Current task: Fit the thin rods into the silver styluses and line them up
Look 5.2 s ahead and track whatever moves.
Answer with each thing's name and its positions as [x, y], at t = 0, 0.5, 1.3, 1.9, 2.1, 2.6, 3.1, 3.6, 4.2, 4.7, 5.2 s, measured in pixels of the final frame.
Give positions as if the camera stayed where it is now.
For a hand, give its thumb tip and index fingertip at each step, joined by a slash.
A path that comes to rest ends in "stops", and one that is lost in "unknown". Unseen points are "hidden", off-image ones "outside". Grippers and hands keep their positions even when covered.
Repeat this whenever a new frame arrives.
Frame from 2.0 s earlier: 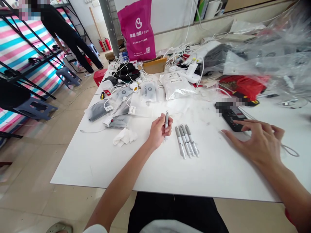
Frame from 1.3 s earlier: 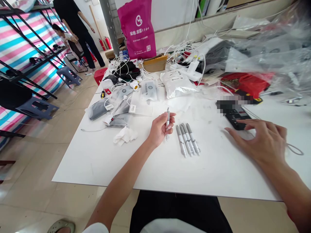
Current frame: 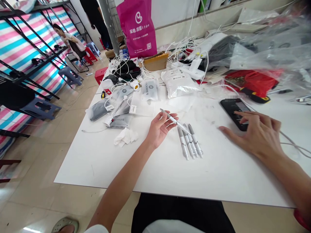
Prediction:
silver stylus with grey grip: [175, 121] [182, 120] [196, 118] [184, 105] [184, 107] [170, 126] [170, 134] [169, 137] [163, 130] [161, 125] hidden
left hand: [167, 113]/[169, 114] [172, 116]/[170, 117] [180, 120]/[179, 120] [170, 117]/[167, 114] [165, 115]/[164, 113] [163, 114]/[164, 108] [174, 121]/[175, 117] [171, 125]/[173, 122] [165, 125]/[169, 120] [163, 119]/[168, 117] [167, 120]/[171, 117]
right hand: [223, 127]/[236, 112] [196, 133]/[198, 122] [202, 114]/[199, 118] [230, 139]/[243, 135] [229, 137]/[243, 134] [229, 137]/[243, 132] [223, 133]/[238, 128] [223, 132]/[240, 127] [236, 138]/[255, 134] [234, 135]/[253, 129] [237, 135]/[253, 127]

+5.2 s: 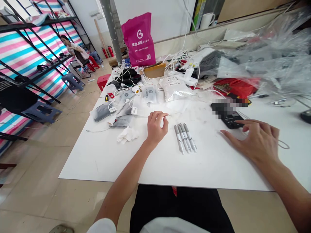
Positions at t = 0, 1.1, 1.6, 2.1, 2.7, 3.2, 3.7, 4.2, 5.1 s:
silver stylus with grey grip: [179, 139] [179, 139] [179, 139] [179, 139] [179, 139] [179, 139] [179, 139] [179, 141] [205, 107]
left hand: [165, 118]/[169, 116] [209, 128]/[223, 129] [210, 127]/[227, 127] [207, 124]/[220, 122] [207, 122]/[218, 124] [208, 122]/[223, 122] [196, 120]/[202, 120] [176, 137]/[176, 133] [189, 109]/[187, 107]
right hand: [225, 131]/[238, 125] [228, 131]/[240, 125] [240, 132]/[250, 132] [240, 131]/[250, 131] [237, 132]/[244, 132] [236, 132]/[241, 130] [235, 132]/[241, 132] [234, 133]/[238, 131] [196, 110]/[193, 112]

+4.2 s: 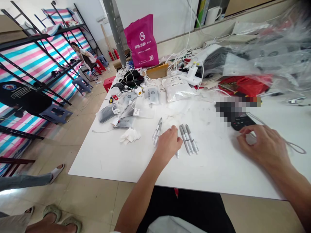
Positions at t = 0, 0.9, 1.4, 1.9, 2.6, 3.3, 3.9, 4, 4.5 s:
silver stylus with grey grip: [176, 144] [196, 110] [188, 132] [189, 131] [185, 122] [184, 122] [182, 123] [182, 123] [182, 120]
left hand: [177, 138]/[178, 134] [189, 110]/[188, 109] unknown
right hand: [240, 135]/[244, 133] [196, 112]/[193, 113] [187, 133]/[185, 130] [187, 131]/[186, 127] [184, 124]/[185, 130] [184, 123]/[183, 129] [182, 123]/[182, 126] stops

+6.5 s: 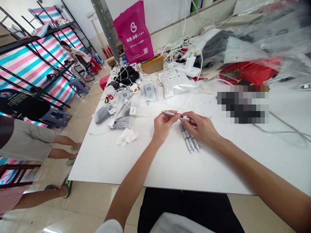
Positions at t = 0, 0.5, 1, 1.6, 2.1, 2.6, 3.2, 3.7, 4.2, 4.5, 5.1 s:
silver stylus with grey grip: [180, 116] [172, 114] [178, 108] [180, 107] [183, 108] [184, 108] [184, 109] [194, 100] [209, 108] [213, 106] [197, 104]
left hand: [182, 115]/[177, 113] [176, 117]/[173, 116] [178, 120]/[175, 118] [172, 115]/[171, 113] [169, 113]/[166, 109] [168, 114]/[166, 110] [167, 113]/[167, 112] [171, 116]/[170, 113] [164, 117]/[164, 112] [162, 119]/[165, 115] [162, 120]/[163, 117]
right hand: [182, 121]/[182, 117] [177, 120]/[175, 118] [181, 121]/[176, 121] [181, 119]/[177, 120] [180, 119]/[178, 119] [180, 120]/[178, 120] [180, 120]/[176, 117] [193, 103]/[191, 109] [213, 95]/[214, 107] [219, 94]/[215, 107] [210, 93]/[198, 105]

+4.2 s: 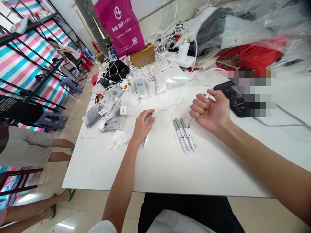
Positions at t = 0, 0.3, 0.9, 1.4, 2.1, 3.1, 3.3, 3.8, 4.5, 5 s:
silver stylus with grey grip: [199, 109] [204, 108] [183, 106] [157, 129] [152, 134] [154, 142] stops
silver stylus with grey grip: [187, 135] [187, 135] [187, 135] [187, 135] [187, 135] [182, 117] [178, 118] [174, 123] [172, 121] [172, 119]
left hand: [156, 116]/[156, 111] [154, 118]/[157, 113] [154, 119]/[156, 115] [152, 116]/[153, 117] [159, 119]/[160, 116] [157, 119]/[157, 117] [166, 119]/[166, 113] [168, 119]/[166, 122] [169, 120]/[167, 117] [169, 120]/[169, 116]
right hand: [208, 88]/[209, 103] [214, 88]/[210, 103] [204, 87]/[191, 101] [165, 141]/[160, 133] [172, 129]/[179, 126] [179, 113]/[178, 113] [172, 120]/[174, 116] [171, 122]/[174, 123] [171, 122]/[170, 120] [172, 121]/[170, 118]

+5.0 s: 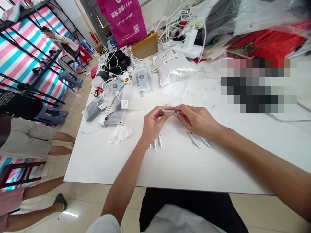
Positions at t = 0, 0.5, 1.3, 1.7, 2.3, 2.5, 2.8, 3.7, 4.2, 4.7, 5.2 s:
silver stylus with grey grip: [178, 113] [178, 113] [178, 112] [175, 110] [171, 107] [171, 107] [171, 106] [170, 108] [175, 115] stops
left hand: [174, 113]/[174, 109] [174, 112]/[171, 110] [174, 113]/[174, 109] [168, 108]/[165, 112] [153, 102]/[155, 105] [153, 102]/[155, 105] [151, 102]/[152, 104] [162, 105]/[161, 106] [178, 116]/[175, 112] [176, 115]/[173, 111] [175, 114]/[172, 111]

